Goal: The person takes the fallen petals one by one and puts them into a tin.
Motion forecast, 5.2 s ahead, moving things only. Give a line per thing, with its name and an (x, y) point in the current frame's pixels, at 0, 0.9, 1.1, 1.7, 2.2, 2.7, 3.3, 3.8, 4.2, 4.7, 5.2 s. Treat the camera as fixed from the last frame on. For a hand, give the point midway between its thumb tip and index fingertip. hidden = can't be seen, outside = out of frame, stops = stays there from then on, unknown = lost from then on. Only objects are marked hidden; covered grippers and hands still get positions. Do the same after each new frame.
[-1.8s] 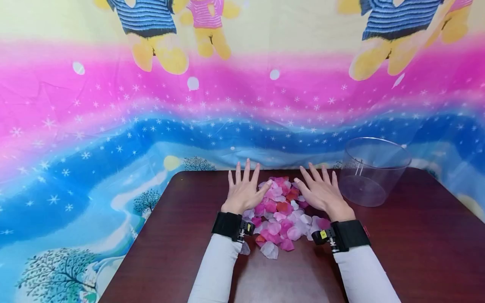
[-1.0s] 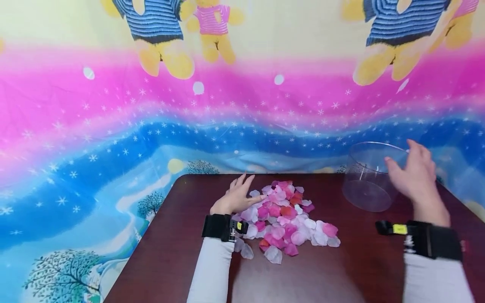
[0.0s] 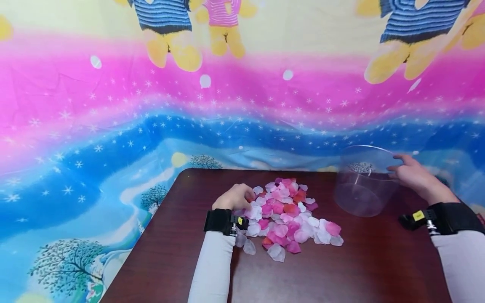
clear plastic tub: (366, 183) (340, 194) stops
red petal: hidden hidden hidden (319, 175) (326, 179) (338, 209) stops
pink petal: hidden hidden hidden hidden hidden hidden hidden hidden (272, 187) (272, 175) (281, 150)
left hand: (253, 205) (252, 189) (257, 183) (325, 179) (330, 183) (282, 165) (268, 190) (278, 194) (275, 188) (271, 172) (282, 149)

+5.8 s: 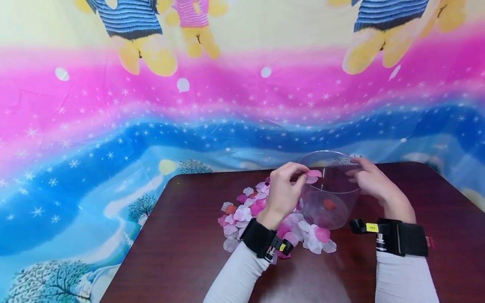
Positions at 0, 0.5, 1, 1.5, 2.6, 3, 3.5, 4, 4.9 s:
pink petal: (312, 176) (315, 184) (312, 212) stops
white and purple petal clump: hidden hidden hidden hidden hidden (266, 189) (266, 178) (275, 166) (317, 174)
left hand: (309, 171) (313, 179) (299, 169) (272, 180) (277, 197) (273, 189) (265, 175) (270, 164) (311, 171)

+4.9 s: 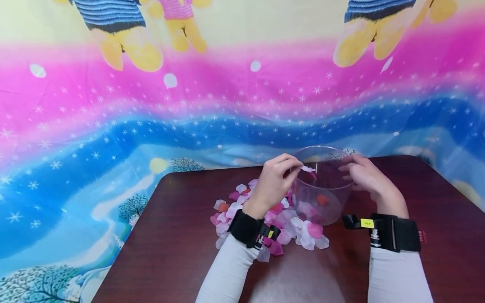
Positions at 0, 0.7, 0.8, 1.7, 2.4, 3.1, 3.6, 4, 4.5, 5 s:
white and purple petal clump: (309, 171) (309, 199) stops
pink and white petal: hidden hidden hidden hidden hidden (253, 187) (257, 180) (263, 168) (295, 170) (309, 179)
left hand: (303, 168) (304, 171) (299, 169) (247, 180) (257, 194) (255, 187) (258, 177) (263, 166) (292, 170) (307, 178)

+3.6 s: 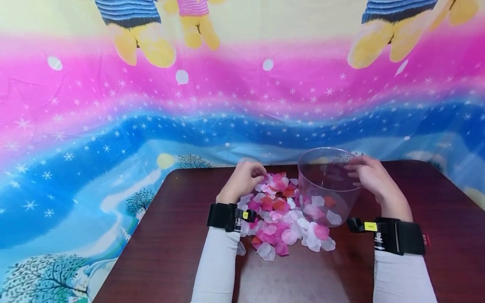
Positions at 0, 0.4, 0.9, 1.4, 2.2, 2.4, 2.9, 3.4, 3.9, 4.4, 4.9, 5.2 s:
pink and white petal: (264, 179) (272, 168) (305, 171) (318, 180) (310, 209) stops
red petal: (267, 203) (267, 203) (267, 203) (267, 203) (267, 203) (267, 203) (267, 203) (267, 203) (267, 205) (267, 204) (268, 193) (278, 171)
left hand: (266, 177) (273, 166) (303, 170) (317, 179) (279, 168) (265, 171) (257, 185) (264, 196) (267, 200) (266, 200) (267, 187) (274, 166)

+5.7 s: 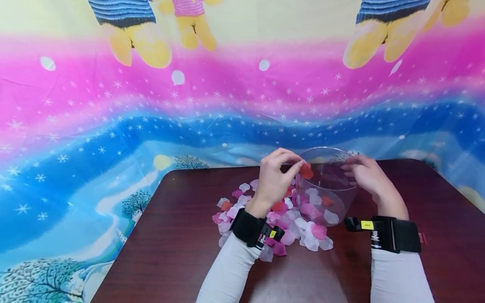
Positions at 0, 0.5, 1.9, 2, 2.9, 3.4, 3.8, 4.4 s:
red petal: (306, 171) hidden (340, 210) stops
white and red petal clump: hidden hidden hidden hidden hidden (262, 197) (262, 193) (266, 181)
left hand: (303, 162) (313, 173) (258, 196) (259, 199) (259, 202) (258, 200) (259, 195) (262, 180)

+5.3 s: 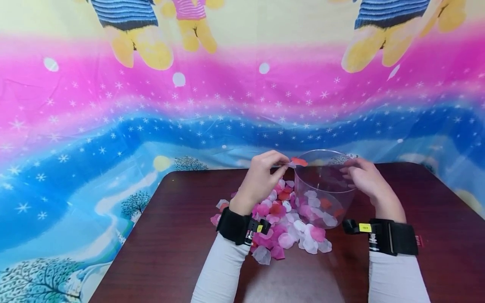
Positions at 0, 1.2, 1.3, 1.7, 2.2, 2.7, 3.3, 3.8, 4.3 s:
white and red petal clump: (297, 162) (308, 207) stops
bright pink petal: hidden hidden hidden (263, 209) (263, 209) (263, 209) (264, 210) (262, 207) (268, 195)
left hand: (290, 166) (307, 175) (305, 174) (284, 166) (263, 175) (266, 201) (267, 208) (264, 202) (269, 188)

